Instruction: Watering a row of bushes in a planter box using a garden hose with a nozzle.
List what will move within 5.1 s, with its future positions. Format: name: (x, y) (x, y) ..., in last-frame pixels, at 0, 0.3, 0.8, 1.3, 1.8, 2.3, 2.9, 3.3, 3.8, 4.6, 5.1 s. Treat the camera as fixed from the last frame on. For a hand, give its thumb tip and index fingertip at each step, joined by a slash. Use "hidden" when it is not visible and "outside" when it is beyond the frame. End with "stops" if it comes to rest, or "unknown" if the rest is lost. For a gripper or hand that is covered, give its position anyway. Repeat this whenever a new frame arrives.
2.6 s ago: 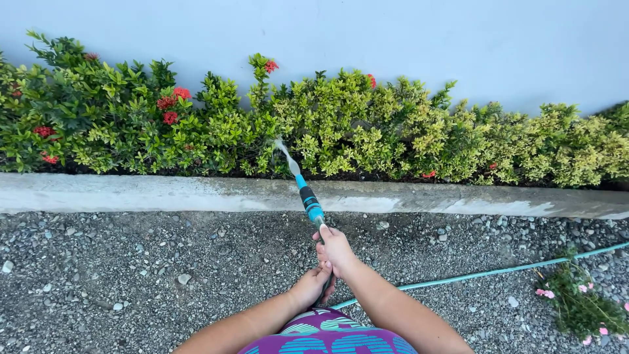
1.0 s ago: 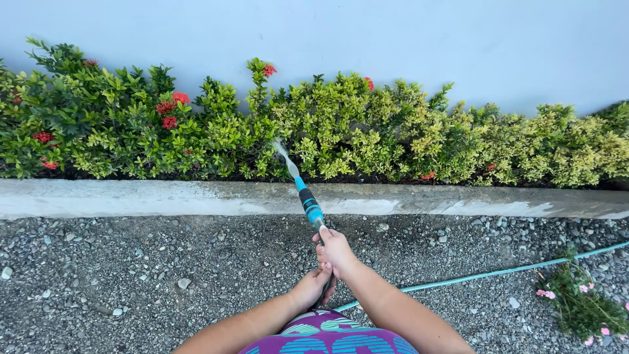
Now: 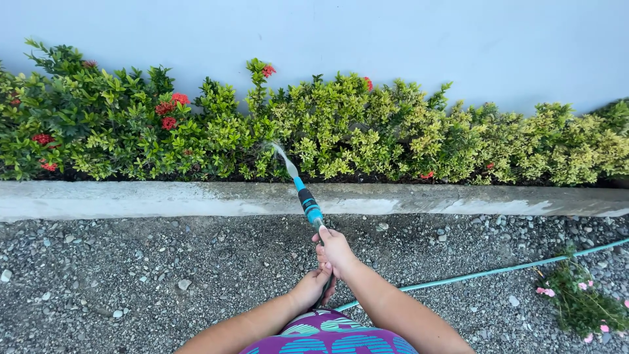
teal garden hose with blue and black nozzle: (308, 201) (312, 202) (317, 201) (324, 201) (319, 201) (312, 207) (311, 206) (314, 195) (310, 191) (288, 200) (288, 200)
left hand: (330, 261)/(333, 287) (335, 267)/(338, 290) (340, 276)/(339, 297) (341, 279)/(339, 300) (337, 276)/(338, 297) (340, 277)/(342, 298) (341, 278)/(343, 299) (340, 279)/(343, 295) (338, 278)/(340, 294) (329, 279)/(333, 295) (329, 278)/(333, 292)
right hand: (322, 227)/(316, 239) (328, 229)/(322, 243) (332, 235)/(324, 247) (335, 238)/(326, 249) (332, 237)/(323, 249) (328, 237)/(322, 251) (330, 237)/(322, 252) (331, 237)/(324, 249) (330, 236)/(322, 248) (312, 238)/(307, 252) (313, 237)/(307, 251)

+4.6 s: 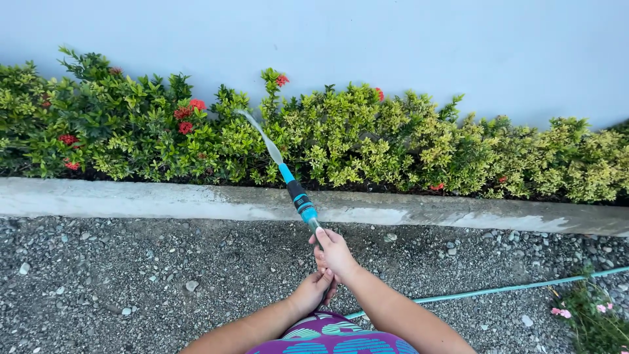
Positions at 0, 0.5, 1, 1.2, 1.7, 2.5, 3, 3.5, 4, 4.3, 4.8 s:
teal garden hose with blue and black nozzle: (298, 193) (298, 193) (294, 199) (290, 200) (288, 203) (290, 200) (290, 196) (288, 194) (284, 187) (283, 198) (283, 208)
left hand: (332, 269)/(335, 285) (332, 269)/(335, 283) (332, 267)/(334, 286) (330, 266)/(334, 284) (330, 266)/(334, 284) (329, 266)/(333, 286) (328, 266)/(333, 283) (325, 266)/(331, 282) (320, 264)/(325, 278) (316, 262)/(320, 281) (315, 261)/(319, 283)
right hand: (318, 228)/(312, 241) (319, 227)/(313, 240) (316, 228)/(311, 242) (313, 228)/(310, 243) (311, 228)/(309, 244) (312, 227)/(308, 243) (312, 226)/(308, 241) (309, 225)/(305, 239) (306, 226)/(300, 237) (301, 224)/(297, 238) (300, 227)/(297, 242)

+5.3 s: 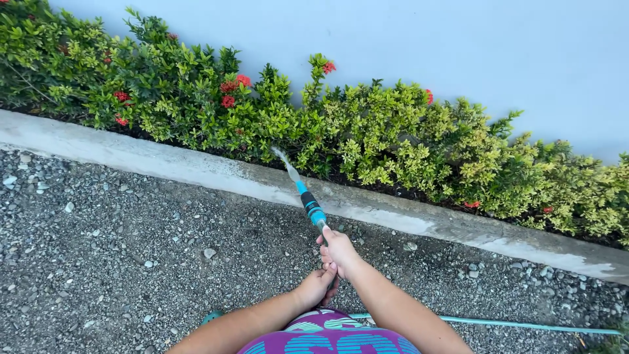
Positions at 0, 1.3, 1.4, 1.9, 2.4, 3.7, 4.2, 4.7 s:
teal garden hose with blue and black nozzle: (311, 204) (313, 181) (314, 182) (327, 184) (329, 182) (301, 179) (301, 179) (305, 192)
left hand: (335, 263)/(336, 286) (333, 261)/(336, 276) (334, 260)/(338, 275) (337, 258)/(339, 275) (338, 257)/(338, 275) (330, 253)/(333, 269) (329, 254)/(331, 270) (328, 249)/(331, 272)
right hand: (326, 227)/(320, 241) (326, 220)/(320, 231) (328, 220)/(321, 231) (337, 219)/(328, 229) (337, 217)/(329, 228) (318, 213)/(313, 227) stops

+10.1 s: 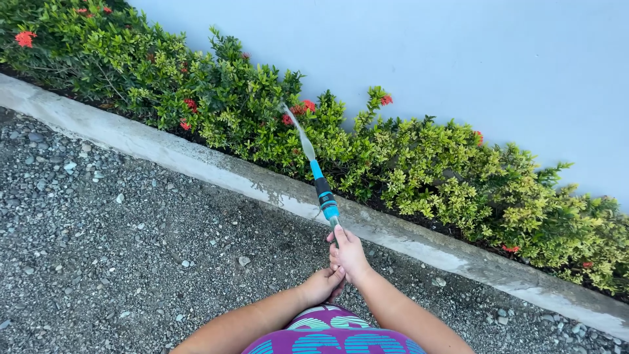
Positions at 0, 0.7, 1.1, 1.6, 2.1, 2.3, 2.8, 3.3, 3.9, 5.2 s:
teal garden hose with blue and black nozzle: (324, 192) (329, 191) (326, 192) (318, 202) (318, 203) (318, 203) (325, 202) (332, 202) (323, 204) (224, 203)
left hand: (345, 268)/(343, 284) (350, 271)/(350, 286) (350, 270)/(350, 288) (341, 264)/(340, 286) (342, 267)/(343, 289) (343, 266)/(343, 289) (349, 269)/(349, 290) (352, 275)/(349, 293) (351, 275)/(350, 293) (214, 275)/(208, 298)
right hand: (338, 226)/(331, 239) (343, 229)/(336, 242) (342, 227)/(335, 242) (332, 225)/(325, 240) (333, 227)/(327, 243) (334, 228)/(327, 243) (340, 228)/(334, 243) (346, 234)/(338, 247) (341, 235)/(335, 250) (216, 230)/(206, 244)

